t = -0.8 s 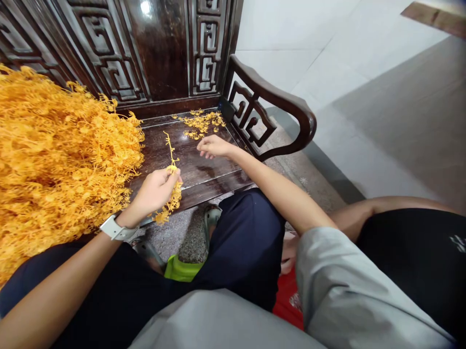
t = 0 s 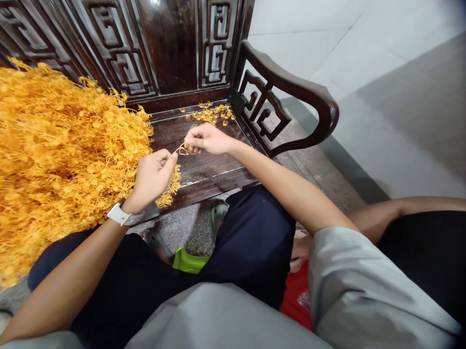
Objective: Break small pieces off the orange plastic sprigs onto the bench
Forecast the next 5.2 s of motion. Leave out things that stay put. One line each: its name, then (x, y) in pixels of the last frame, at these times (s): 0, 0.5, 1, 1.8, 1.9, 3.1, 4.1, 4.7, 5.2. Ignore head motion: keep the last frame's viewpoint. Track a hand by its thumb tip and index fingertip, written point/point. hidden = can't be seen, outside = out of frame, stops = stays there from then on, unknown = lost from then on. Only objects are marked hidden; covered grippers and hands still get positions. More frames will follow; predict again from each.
orange plastic sprig: (175, 160) (175, 165) (166, 154) (156, 162) (157, 163) (165, 163) (164, 156) (177, 151) (166, 167)
left hand: (177, 156)/(168, 172) (182, 164)/(179, 178) (174, 153)/(172, 166) (158, 145)/(158, 154) (157, 141)/(159, 151) (163, 136)/(163, 142) (164, 137)/(161, 147) (183, 143)/(177, 160) (182, 168)/(167, 184)
right hand: (178, 144)/(186, 147) (221, 154)/(223, 151) (202, 167)/(200, 162) (199, 133)/(199, 127) (198, 134)/(199, 129) (177, 163)/(170, 148) (171, 139)/(179, 138) (187, 123)/(195, 119) (200, 160)/(200, 155)

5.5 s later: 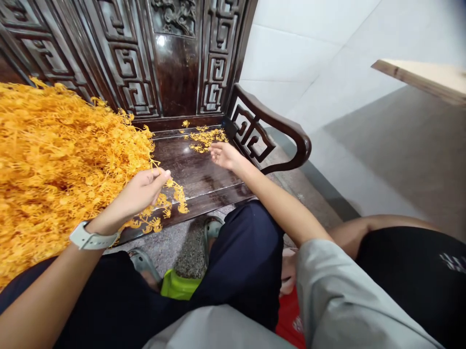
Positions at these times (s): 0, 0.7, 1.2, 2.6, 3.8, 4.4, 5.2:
orange plastic sprig: (165, 184) (170, 181) (170, 182) (172, 185) (172, 182) (169, 180) (167, 173)
left hand: (173, 172)/(159, 191) (169, 161)/(169, 170) (169, 161)/(165, 171) (174, 163)/(174, 176) (173, 162)/(172, 167) (170, 163)/(166, 169) (175, 170)/(176, 179)
right hand: (210, 143)/(211, 143) (180, 166)/(185, 170) (183, 146)/(185, 152) (205, 138)/(207, 144) (188, 164)/(187, 167) (177, 163)/(183, 166) (201, 175)/(205, 175)

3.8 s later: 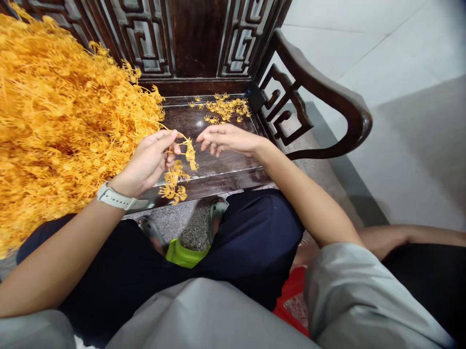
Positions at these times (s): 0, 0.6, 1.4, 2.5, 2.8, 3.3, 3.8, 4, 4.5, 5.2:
orange plastic sprig: (179, 157) (176, 155) (173, 146) (153, 151) (160, 143) (189, 164) (191, 173) (194, 174) (188, 172) (140, 183)
left hand: (181, 133)/(180, 139) (178, 133)/(172, 141) (183, 143)/(184, 154) (156, 111)/(162, 122) (166, 119)/(165, 132) (189, 133)/(199, 149) (210, 160)/(209, 177) (210, 166)/(208, 182) (202, 169)/(200, 185) (160, 163)/(159, 181)
right hand: (200, 137)/(199, 142) (186, 134)/(194, 140) (213, 152)/(218, 153) (168, 148)/(179, 149) (187, 116)/(196, 125) (188, 117)/(191, 126) (206, 126)/(212, 124) (208, 127)/(213, 125) (199, 128)/(204, 127) (209, 142)/(212, 144)

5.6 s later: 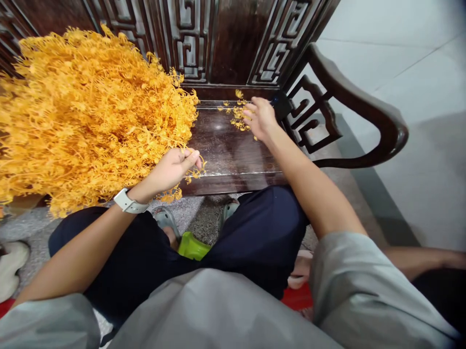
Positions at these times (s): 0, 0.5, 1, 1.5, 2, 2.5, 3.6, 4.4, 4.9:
orange plastic sprig: (183, 169) (192, 153) (192, 129) (171, 123) (188, 132) (206, 141) (208, 135) (188, 143) (200, 146)
left hand: (203, 154)/(200, 169) (192, 124)/(199, 138) (190, 106)/(190, 129) (169, 89)/(175, 125) (189, 106)/(189, 133) (202, 123)/(199, 109) (198, 115)/(200, 138) (171, 108)/(181, 127) (171, 109)/(187, 120)
right hand: (243, 101)/(244, 107) (215, 127)/(212, 131) (228, 110)/(225, 130) (235, 129)/(245, 135) (263, 102)/(259, 109) (209, 128)/(203, 150) (207, 117)/(218, 129) (230, 148)/(238, 148) (221, 139)/(224, 147)

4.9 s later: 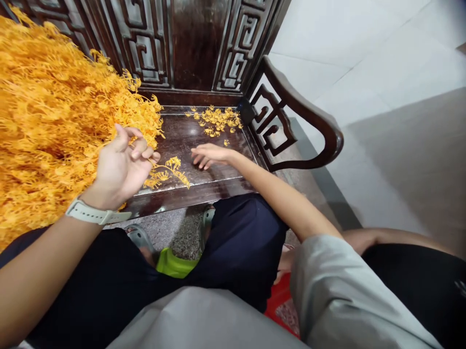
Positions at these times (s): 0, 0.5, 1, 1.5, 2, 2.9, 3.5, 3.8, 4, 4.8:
orange plastic sprig: (159, 165) (166, 162) (163, 173) (161, 169) (163, 166) (176, 161) (176, 162) (174, 162) (177, 168) (156, 166)
left hand: (118, 124)/(136, 137) (135, 123)/(147, 137) (136, 134)/(144, 147) (130, 132)/(138, 141) (122, 130)/(133, 138) (157, 144)/(166, 157) (160, 146)/(165, 159) (159, 145)/(165, 160) (160, 148)/(165, 165) (135, 133)/(142, 146)
right hand: (188, 151)/(192, 159) (163, 148)/(178, 160) (190, 152)/(202, 157) (201, 141)/(200, 148) (174, 168)/(175, 174) (190, 153)/(194, 156) (202, 158)/(203, 160) (198, 158)/(198, 160) (206, 156)/(208, 157) (215, 127)/(213, 133)

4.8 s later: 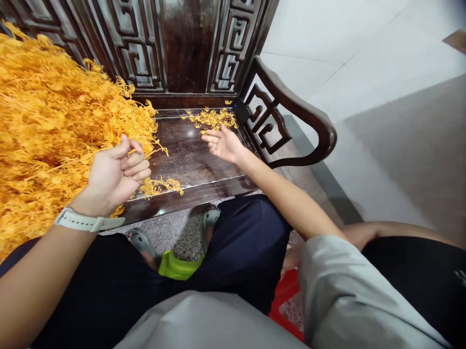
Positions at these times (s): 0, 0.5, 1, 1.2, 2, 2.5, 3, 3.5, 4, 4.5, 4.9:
orange plastic sprig: (151, 170) (158, 170) (157, 175) (158, 171) (177, 172) (178, 174) (149, 176) (153, 173) (154, 172) (155, 175) (157, 175)
small orange plastic floret: hidden hidden hidden hidden hidden hidden (223, 154) (215, 162) (207, 152) (209, 175) (203, 138)
left hand: (129, 139)/(135, 151) (121, 137)/(128, 148) (120, 136)/(126, 149) (119, 135)/(125, 150) (153, 147)/(161, 171) (144, 146)/(149, 171) (82, 122)/(95, 143) (113, 135)/(114, 147) (131, 144)/(126, 152) (131, 145)/(129, 156) (134, 145)/(135, 158)
right hand: (210, 128)/(208, 134) (184, 158)/(184, 165) (158, 168)/(158, 183) (167, 170)/(166, 171) (192, 155)/(189, 155) (204, 151)/(200, 152) (218, 148)/(218, 143) (215, 172)/(205, 165) (214, 157)/(203, 155) (204, 168)/(204, 169) (200, 142)/(201, 144)

